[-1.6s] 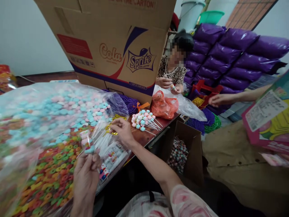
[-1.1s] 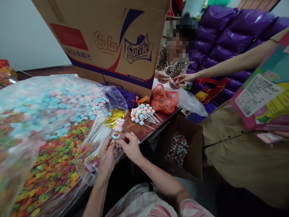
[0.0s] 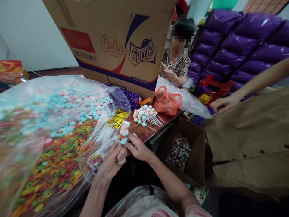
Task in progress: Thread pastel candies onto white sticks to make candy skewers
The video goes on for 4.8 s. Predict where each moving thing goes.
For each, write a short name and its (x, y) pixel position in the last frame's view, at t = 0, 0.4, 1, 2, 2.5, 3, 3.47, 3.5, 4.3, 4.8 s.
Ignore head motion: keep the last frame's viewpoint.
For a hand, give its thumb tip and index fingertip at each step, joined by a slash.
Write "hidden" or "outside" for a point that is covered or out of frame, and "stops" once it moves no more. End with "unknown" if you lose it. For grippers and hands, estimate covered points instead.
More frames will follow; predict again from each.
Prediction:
wrapped pastel candy skewer: (124, 133) (125, 129) (119, 131) (147, 140) (154, 137) hidden hidden hidden hidden hidden
gold twist tie: hidden hidden (122, 146) (146, 148) (156, 149) hidden hidden hidden hidden hidden
left hand: (124, 144)/(122, 147) (122, 143)/(121, 144) (123, 142)/(118, 145) (150, 142)/(151, 153) (146, 148)/(148, 152) (112, 147)/(113, 146) (108, 140)/(102, 138) (108, 139)/(103, 137) (118, 136)/(120, 142) (113, 136)/(114, 141)
right hand: (123, 145)/(126, 146) (122, 143)/(126, 145) (121, 146)/(118, 147) (151, 146)/(150, 146) (157, 152)/(157, 154) (129, 160)/(127, 152) (120, 152)/(119, 149) (119, 152)/(118, 149) (127, 139)/(129, 145) (132, 136)/(135, 146)

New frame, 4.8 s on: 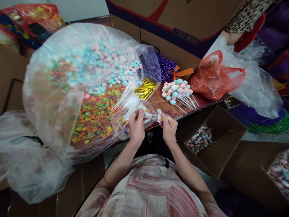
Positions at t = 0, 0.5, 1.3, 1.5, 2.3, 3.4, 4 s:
clear printed candy wrapper: (150, 116) (148, 114) (138, 107) (137, 109) (139, 112) (140, 107) (131, 106)
pastel candy skewer: hidden hidden (158, 111) (157, 114) (148, 115) (142, 109) (131, 106)
left hand: (143, 109)/(142, 113) (140, 105)/(138, 112) (124, 98)/(128, 105) (126, 99)/(128, 106) (130, 101)/(131, 106) (144, 108)/(147, 110) (138, 112)/(141, 113)
right hand: (163, 114)/(162, 125) (177, 105)/(172, 111) (172, 120)/(170, 122) (171, 122)/(169, 123) (161, 124)/(158, 126) (153, 128)/(151, 133) (139, 117)/(141, 125)

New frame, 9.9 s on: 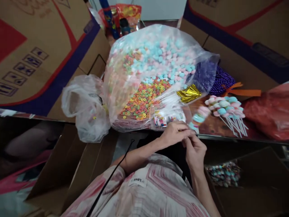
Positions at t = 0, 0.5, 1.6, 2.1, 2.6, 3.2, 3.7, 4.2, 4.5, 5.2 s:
clear printed candy wrapper: hidden hidden hidden (178, 115) (186, 120) (187, 119) (186, 116) (177, 110) (174, 110) (176, 112)
pastel candy skewer: hidden hidden hidden hidden hidden hidden hidden hidden (208, 112) (195, 125)
pastel candy skewer: hidden hidden hidden hidden hidden hidden hidden hidden (214, 108) (198, 117)
left hand: (193, 131)/(190, 136) (169, 120)/(170, 116) (170, 110)/(172, 110) (178, 110)/(175, 110) (190, 116)/(182, 117) (185, 112)/(179, 115) (181, 108)/(175, 112) (171, 101)/(166, 106) (168, 99)/(165, 106) (168, 99)/(166, 107)
right hand: (184, 135)/(182, 136) (228, 162)/(228, 164) (177, 121)/(174, 118) (179, 117)/(178, 119) (192, 121)/(187, 127) (196, 120)/(196, 131) (199, 116)/(198, 129) (228, 108)/(226, 110) (230, 118)/(225, 119) (209, 141)/(206, 139)

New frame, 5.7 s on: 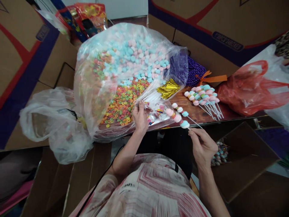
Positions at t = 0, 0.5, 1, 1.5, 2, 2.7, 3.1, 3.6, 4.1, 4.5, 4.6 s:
clear printed candy wrapper: (155, 108) (157, 110) (156, 112) (156, 112) (155, 112) (157, 113) (157, 114) (157, 115) (157, 114) (155, 112) (153, 110)
pastel candy skewer: (177, 118) (176, 118) (172, 120) (164, 117) (159, 118) (160, 118) (158, 116) (159, 117) (159, 117) (157, 114) (156, 114)
left hand: (141, 98)/(144, 106) (145, 99)/(145, 106) (145, 100)/(146, 107) (147, 101)/(148, 107) (153, 102)/(155, 107) (157, 104)/(159, 109) (157, 105)/(160, 111) (155, 104)/(158, 112) (160, 108)/(161, 114) (158, 107)/(159, 110) (158, 106)/(158, 110)
right hand: (189, 132)/(187, 130) (189, 131)/(187, 130) (185, 132)/(183, 130) (175, 130)/(172, 129) (167, 131)/(165, 134) (168, 127)/(167, 131) (165, 129)/(161, 130) (168, 128)/(165, 127) (163, 125)/(160, 123) (162, 122)/(158, 122) (162, 124)/(159, 125)

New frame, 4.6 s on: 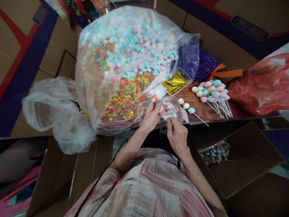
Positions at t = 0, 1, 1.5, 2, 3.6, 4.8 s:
clear printed candy wrapper: (159, 105) (140, 91) (128, 84) (146, 86) (175, 101) (182, 108)
pastel candy skewer: (161, 109) (141, 93) (128, 86) (145, 87) (174, 103) (181, 109)
left hand: (164, 101)/(164, 105) (150, 104)/(149, 108) (129, 97)/(135, 95) (146, 101)/(142, 101) (166, 110)/(166, 112) (177, 116)/(174, 119)
right hand: (168, 120)/(164, 120) (157, 106)/(160, 114) unknown

